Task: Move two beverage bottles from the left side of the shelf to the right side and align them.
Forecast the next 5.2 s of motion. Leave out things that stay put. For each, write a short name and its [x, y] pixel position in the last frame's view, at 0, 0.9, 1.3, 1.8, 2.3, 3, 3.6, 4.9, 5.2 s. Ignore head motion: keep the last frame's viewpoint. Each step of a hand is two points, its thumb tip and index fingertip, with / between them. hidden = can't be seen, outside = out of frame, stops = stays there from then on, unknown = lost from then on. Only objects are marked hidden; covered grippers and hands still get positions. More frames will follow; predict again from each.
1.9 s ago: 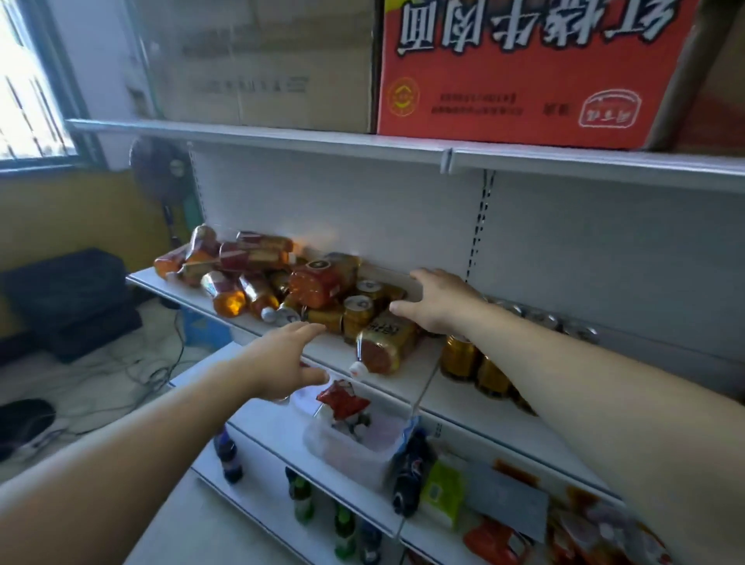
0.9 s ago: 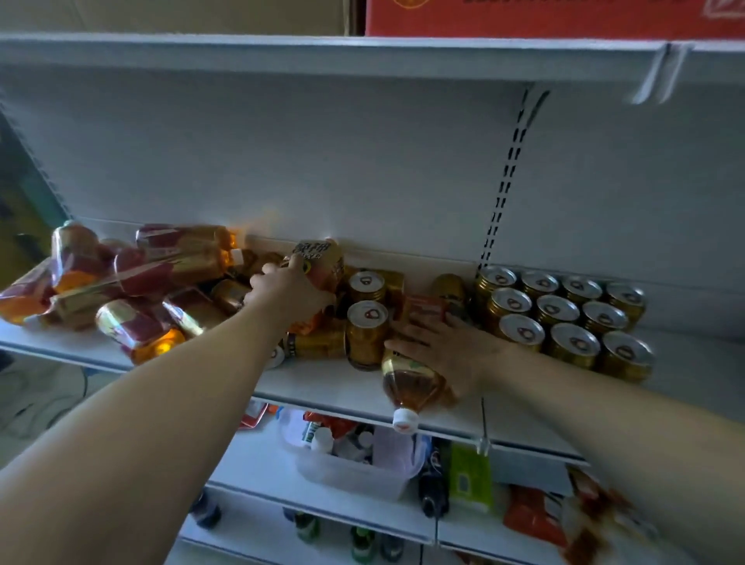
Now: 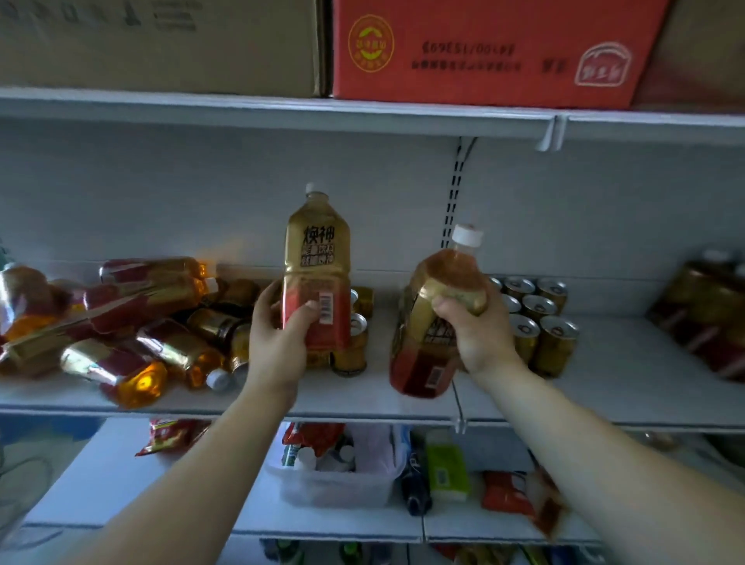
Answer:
large gold-label energy drink bottle: [317, 277] outside outside outside outside outside outside outside outside
large gold-label energy drink bottle: [436, 320] outside outside outside outside outside outside outside outside
left hand: [312, 303]/[283, 281] outside outside outside outside outside outside outside outside
right hand: [430, 303]/[439, 276] outside outside outside outside outside outside outside outside

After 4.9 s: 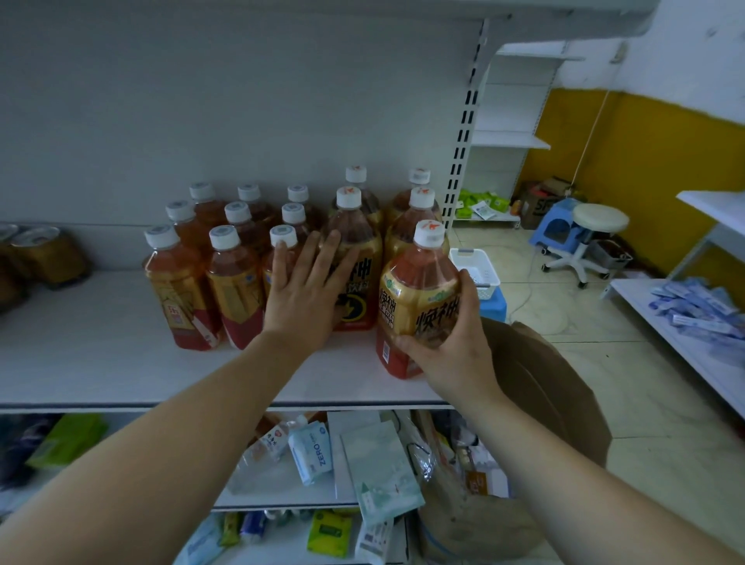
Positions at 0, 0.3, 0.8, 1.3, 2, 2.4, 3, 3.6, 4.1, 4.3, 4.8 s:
large gold-label energy drink bottle: [352, 262] [340, 220] stops
large gold-label energy drink bottle: [418, 303] [410, 306] [341, 303] [347, 294] [333, 293] stops
left hand: [341, 306]/[351, 242] [304, 295]/[298, 246] [254, 306]/[224, 230] [254, 316]/[230, 237] [115, 305]/[92, 232] outside outside outside outside outside outside
right hand: [395, 336]/[458, 266] [384, 339]/[445, 272] [327, 336]/[388, 280] [338, 324]/[392, 272] [143, 235]/[204, 177] outside outside outside outside outside outside

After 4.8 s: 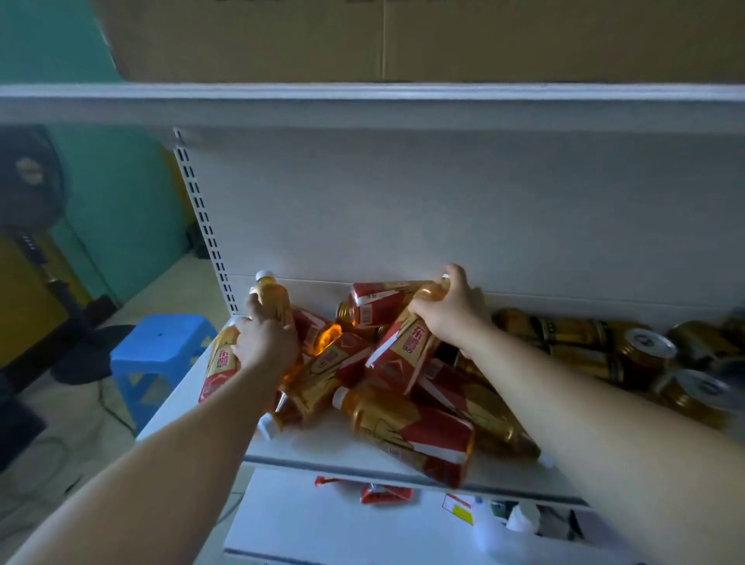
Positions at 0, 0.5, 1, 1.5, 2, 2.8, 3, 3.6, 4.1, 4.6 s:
small gold and red drink bottle: [274, 309] [279, 286] [429, 329] outside outside outside outside outside outside outside
small gold and red drink bottle: [410, 338] [420, 312] [627, 370] hidden hidden outside outside outside outside outside
left hand: [288, 320]/[254, 297] [277, 290]/[243, 270] [426, 344]/[404, 295] outside outside outside outside outside outside outside
right hand: [411, 300]/[443, 266] [405, 301]/[427, 258] [575, 329]/[655, 255] unknown

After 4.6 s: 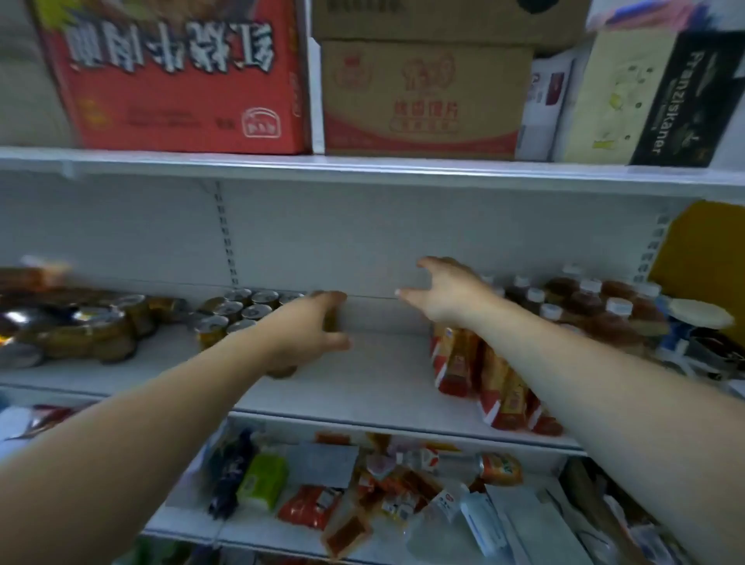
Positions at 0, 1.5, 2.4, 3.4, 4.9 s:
small gold and red drink bottle: hidden outside [8, 278] outside outside
left hand: [352, 338]/[345, 291] outside outside outside outside
right hand: [393, 287]/[418, 262] outside/[10, 267] [19, 290]/[37, 259] outside outside

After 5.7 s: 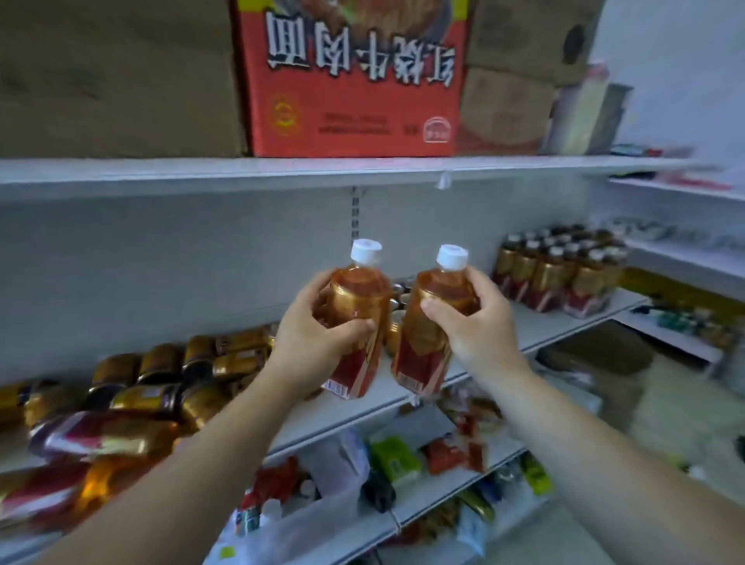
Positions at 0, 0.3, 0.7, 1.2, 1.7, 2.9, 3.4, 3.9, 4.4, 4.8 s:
small gold and red drink bottle: [355, 324] [576, 323] [600, 309] [550, 292] [543, 292] [509, 272] [501, 268] stops
small gold and red drink bottle: [433, 324] [708, 341] [736, 323] [613, 289] [594, 285] stops
left hand: [372, 323]/[345, 270] [598, 321]/[571, 278] [619, 304]/[586, 275] [558, 295]/[546, 277] [552, 310]/[532, 282] [519, 289]/[492, 269] [510, 289]/[485, 266] [510, 290]/[473, 273] [538, 297]/[512, 277] [513, 343]/[480, 309]
right hand: [423, 301]/[432, 278] [674, 311]/[692, 283] [713, 300]/[727, 281] [592, 282]/[608, 267] [578, 301]/[590, 265] [578, 293]/[588, 266] [577, 293]/[586, 266] [577, 294]/[585, 266] [581, 277]/[587, 249] [499, 284]/[485, 262]

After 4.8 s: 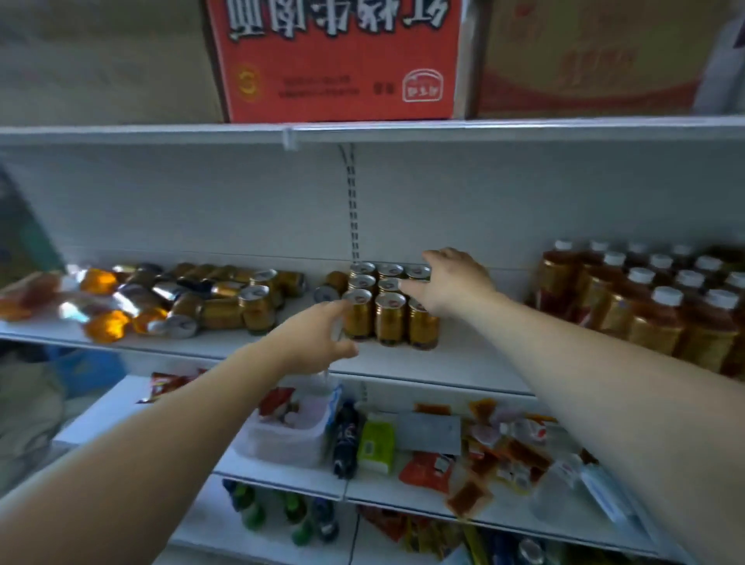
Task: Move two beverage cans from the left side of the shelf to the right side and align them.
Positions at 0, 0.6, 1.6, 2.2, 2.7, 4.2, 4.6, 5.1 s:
gold drink can: [221, 313] [221, 313] [223, 312] [217, 270] [255, 281] [394, 254] [402, 249] [356, 249]
gold drink can: [257, 309] [257, 309] [256, 310] [255, 277] [284, 300] [451, 258] [447, 251] [402, 250]
left hand: [360, 346]/[355, 299] [135, 342]/[129, 307] [216, 319]/[226, 288] [206, 276]/[211, 271] [238, 293]/[263, 272] [405, 263]/[390, 237] [412, 261]/[398, 237] [371, 259]/[356, 233]
right hand: [398, 278]/[424, 252] [176, 272]/[201, 250] [241, 311]/[267, 287] [247, 270]/[259, 258] [276, 287]/[298, 277] [437, 257]/[456, 242] [435, 253]/[448, 236] [390, 252]/[403, 232]

